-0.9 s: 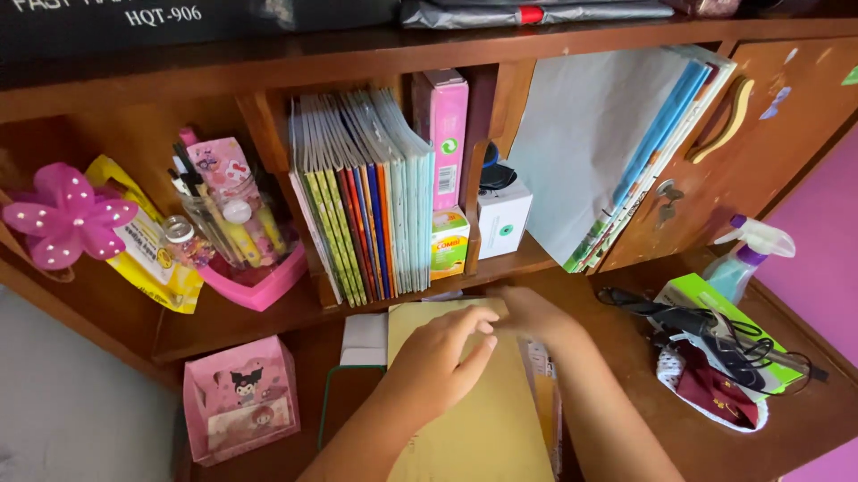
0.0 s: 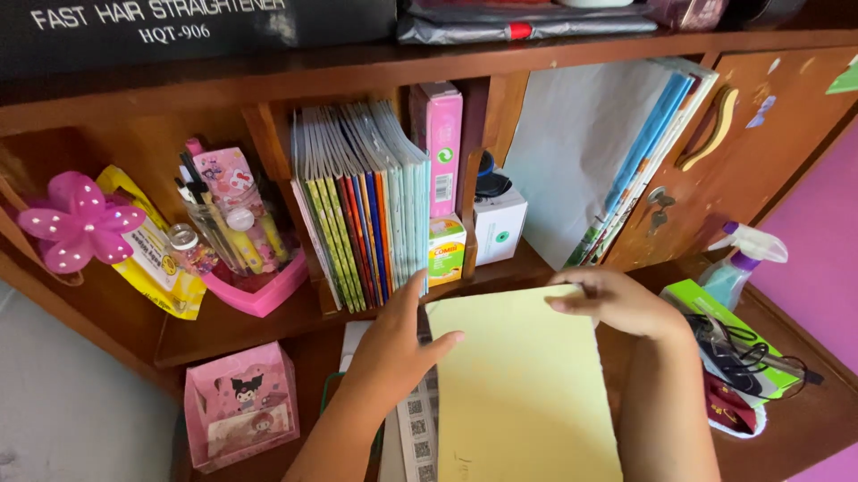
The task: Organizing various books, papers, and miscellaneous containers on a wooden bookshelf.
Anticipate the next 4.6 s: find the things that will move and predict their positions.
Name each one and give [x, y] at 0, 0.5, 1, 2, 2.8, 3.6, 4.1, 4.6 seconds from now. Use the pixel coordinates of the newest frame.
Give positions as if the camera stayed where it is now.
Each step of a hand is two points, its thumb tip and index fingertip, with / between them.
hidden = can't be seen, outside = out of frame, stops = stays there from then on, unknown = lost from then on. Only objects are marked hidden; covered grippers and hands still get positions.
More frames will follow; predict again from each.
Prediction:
yellow-tan covered book: [520, 391] [516, 330] [632, 238] [696, 205] outside outside outside outside
bunch of blue and white books: [635, 163] [635, 163] [635, 163] [635, 163] [635, 163] [605, 116] [598, 119] [663, 118]
left hand: [459, 334]/[422, 269] [437, 298]/[445, 299] [416, 289]/[399, 256] [437, 307]/[431, 273] [515, 344]/[512, 313] [586, 200]/[608, 150] [569, 209]/[591, 142] [634, 200]/[659, 143]
right hand: [552, 308]/[548, 301] [603, 247]/[609, 230] [667, 255]/[684, 225] [732, 235]/[740, 225] outside [857, 256]/outside outside outside

